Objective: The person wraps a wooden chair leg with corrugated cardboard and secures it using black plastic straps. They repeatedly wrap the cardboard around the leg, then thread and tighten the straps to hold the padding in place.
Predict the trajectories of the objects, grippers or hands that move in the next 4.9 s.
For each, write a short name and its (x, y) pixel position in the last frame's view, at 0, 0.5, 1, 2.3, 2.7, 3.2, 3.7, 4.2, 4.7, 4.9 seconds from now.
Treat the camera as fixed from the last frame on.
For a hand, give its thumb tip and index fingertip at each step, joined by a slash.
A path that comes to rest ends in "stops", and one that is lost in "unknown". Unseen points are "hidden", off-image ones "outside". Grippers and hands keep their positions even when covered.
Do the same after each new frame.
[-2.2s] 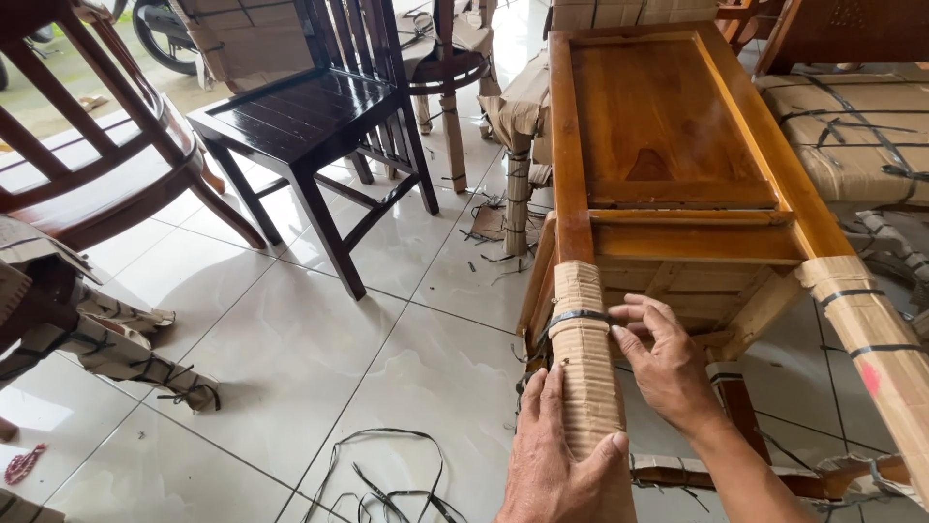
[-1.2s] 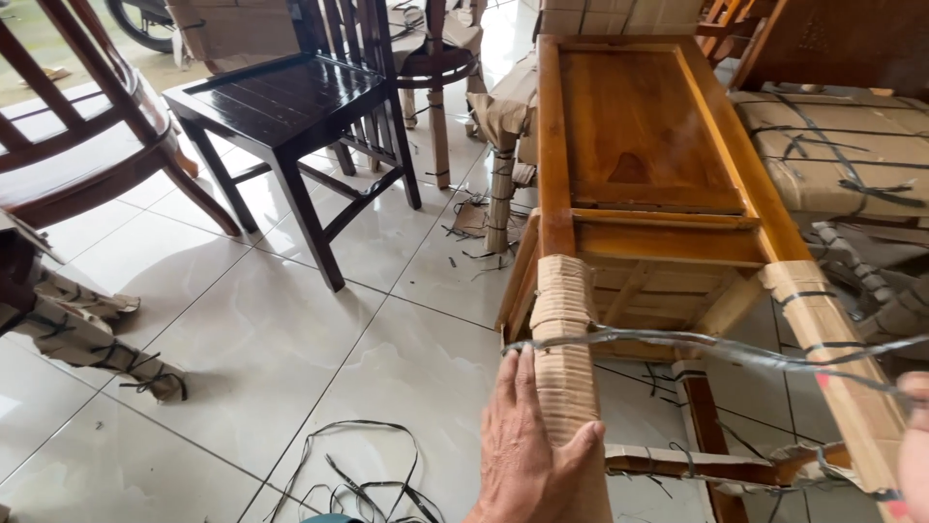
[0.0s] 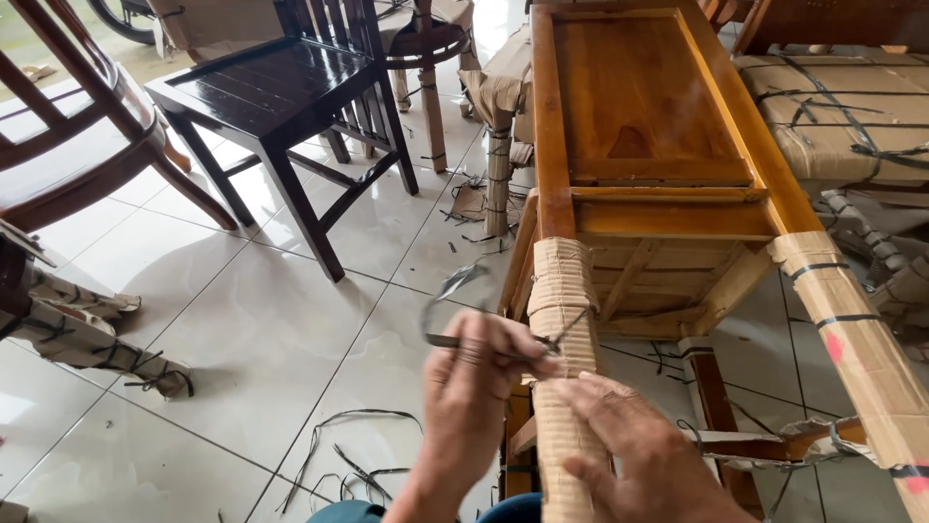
long black plastic strap: (453, 334) (222, 331) hidden hidden hidden hidden hidden hidden hidden hidden
left hand: (476, 324)/(506, 352) (234, 346)/(222, 352) (341, 312)/(249, 298) (574, 439)/(559, 368) (570, 409)/(552, 353) (550, 392)/(540, 364) (537, 448)/(541, 413) outside outside outside
right hand: (574, 451)/(568, 378) (554, 455)/(548, 386) (568, 454)/(559, 399) outside outside outside (623, 480)/(610, 493) outside outside outside/(599, 513)

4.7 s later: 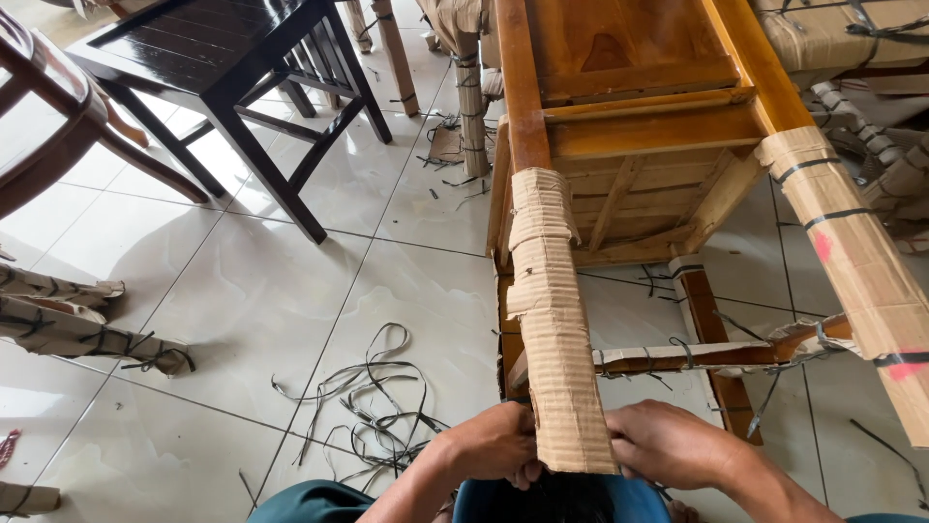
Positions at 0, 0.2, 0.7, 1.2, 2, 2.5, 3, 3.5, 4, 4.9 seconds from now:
short black plastic strap: hidden hidden (624, 455) (607, 348) (563, 307) (592, 338) (570, 372) (579, 380) (596, 370) (572, 334)
left hand: (547, 448)/(544, 465) (542, 451)/(542, 475) (535, 408)/(521, 439) (496, 314)/(495, 342) (608, 474)/(596, 328) (601, 413)/(542, 328) (605, 400)/(534, 344) (613, 401)/(561, 357) (591, 391)/(598, 358) (582, 342)/(595, 376)
right hand: (618, 448)/(628, 458) (616, 439)/(590, 428) (591, 415)/(595, 439) (635, 324)/(626, 348) (563, 309)/(532, 316) (605, 305)/(595, 337) (617, 356)/(608, 388) (611, 362)/(599, 389) (607, 345)/(592, 372) (644, 343)/(614, 315)

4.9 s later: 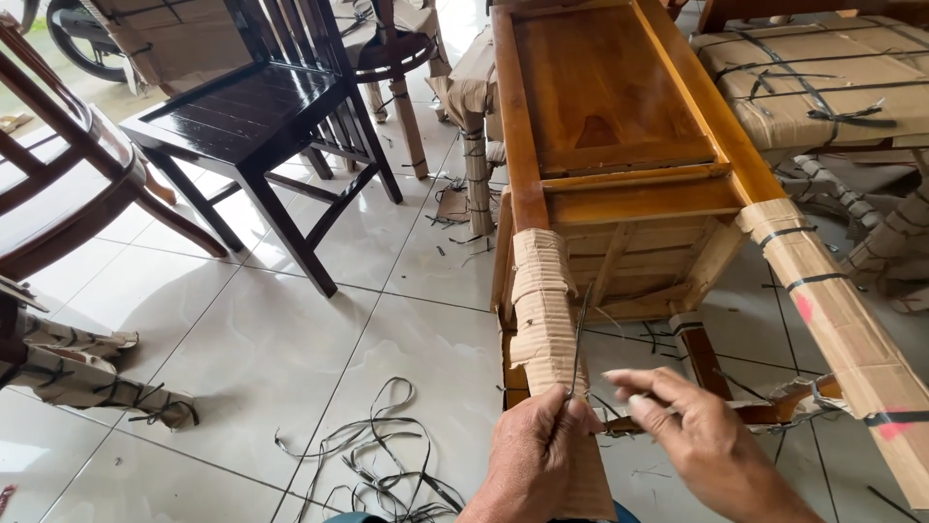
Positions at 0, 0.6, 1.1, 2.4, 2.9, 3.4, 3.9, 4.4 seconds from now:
short black plastic strap: (570, 389) (573, 393) hidden (557, 408) (566, 428) (572, 424) (578, 421) (561, 413)
left hand: (579, 398)/(593, 431) (582, 405)/(573, 418) (594, 426)/(593, 421) (548, 370)/(572, 381) (545, 399)/(542, 364) (592, 457)/(567, 399) (570, 430)/(565, 433) (521, 364)/(529, 385)
right hand: (639, 399)/(610, 372) (594, 401)/(577, 394) (591, 401)/(585, 401) (574, 424)/(565, 399) (587, 423)/(575, 422) (587, 411)/(580, 427) (588, 409)/(583, 424) (582, 418)/(578, 405)

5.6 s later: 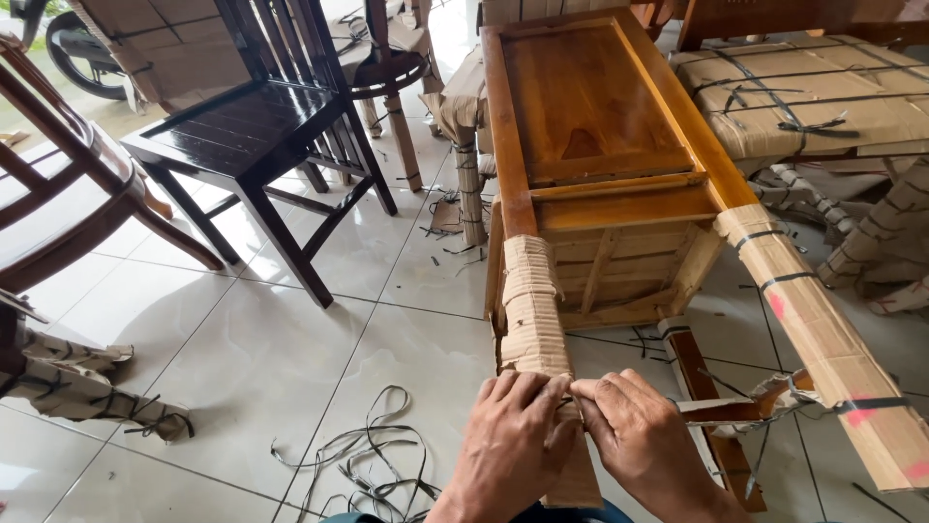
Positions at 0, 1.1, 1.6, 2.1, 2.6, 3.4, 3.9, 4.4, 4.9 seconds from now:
left hand: (573, 417)/(567, 378) (560, 466)/(517, 464) (529, 380)/(543, 396) (527, 361)/(531, 381) (570, 441)/(580, 354) (551, 384)/(552, 388) (543, 377)/(543, 386) (547, 394)/(544, 370) (566, 422)/(565, 407)
right hand: (579, 401)/(571, 386) (581, 397)/(576, 390) (580, 399)/(572, 387) (581, 401)/(584, 408) (579, 395)/(585, 409) (572, 414)/(573, 387) (591, 405)/(563, 388) (583, 405)/(575, 397) (583, 403)/(575, 398)

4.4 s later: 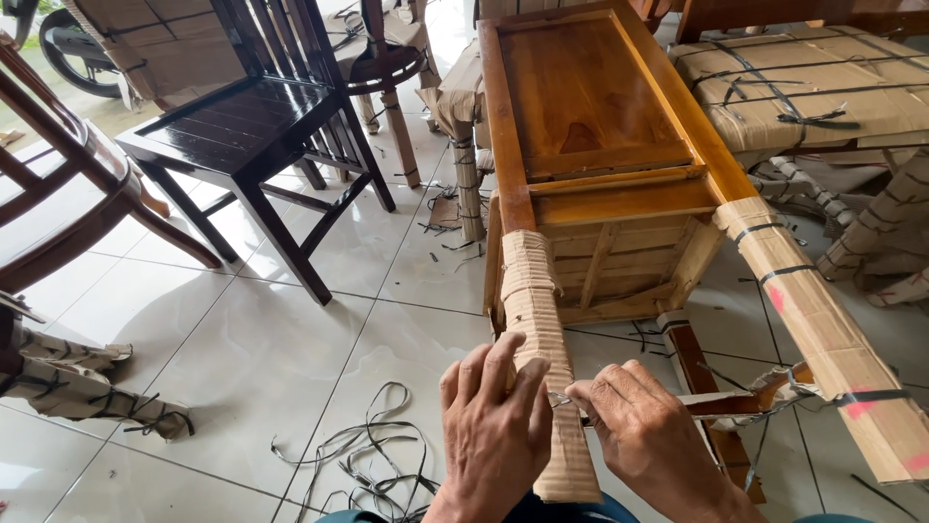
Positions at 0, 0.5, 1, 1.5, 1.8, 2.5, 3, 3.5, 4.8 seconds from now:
short black plastic strap: (560, 400) (565, 400) (562, 399) (560, 406) (550, 402) (557, 409) (514, 420) (533, 419) (550, 419)
left hand: (544, 387)/(541, 362) (563, 414)/(562, 400) (572, 404)/(560, 411) (552, 410)/(534, 424) (526, 387)/(530, 409) (458, 380)/(470, 404) (493, 366)/(497, 395) (498, 368)/(498, 398) (472, 371)/(480, 392)
right hand: (580, 398)/(572, 390) (580, 395)/(572, 391) (578, 394)/(570, 396) (575, 396)/(571, 394) (570, 397)/(569, 396) (597, 399)/(611, 413) (533, 409)/(536, 453) (566, 364)/(576, 405) (608, 354)/(613, 385)

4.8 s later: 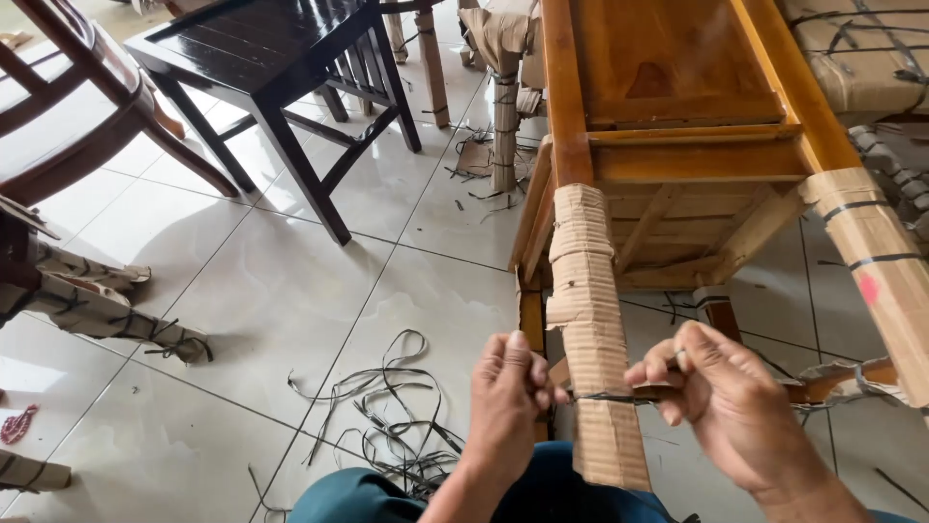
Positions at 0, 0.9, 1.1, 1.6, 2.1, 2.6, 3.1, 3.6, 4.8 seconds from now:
left hand: (517, 334)/(526, 358) (578, 366)/(576, 379) (578, 377)/(579, 389) (589, 374)/(578, 371) (591, 371)/(583, 380) (614, 398)/(605, 375) (587, 389)/(594, 380) (577, 393)/(580, 379) (646, 351)/(631, 317)
right hand: (684, 333)/(686, 368) (749, 354)/(729, 344) (756, 350)/(744, 331) (684, 395)/(683, 366) (666, 465)/(655, 487) outside (602, 515)/(606, 517) outside/(593, 522) (737, 334)/(716, 384)

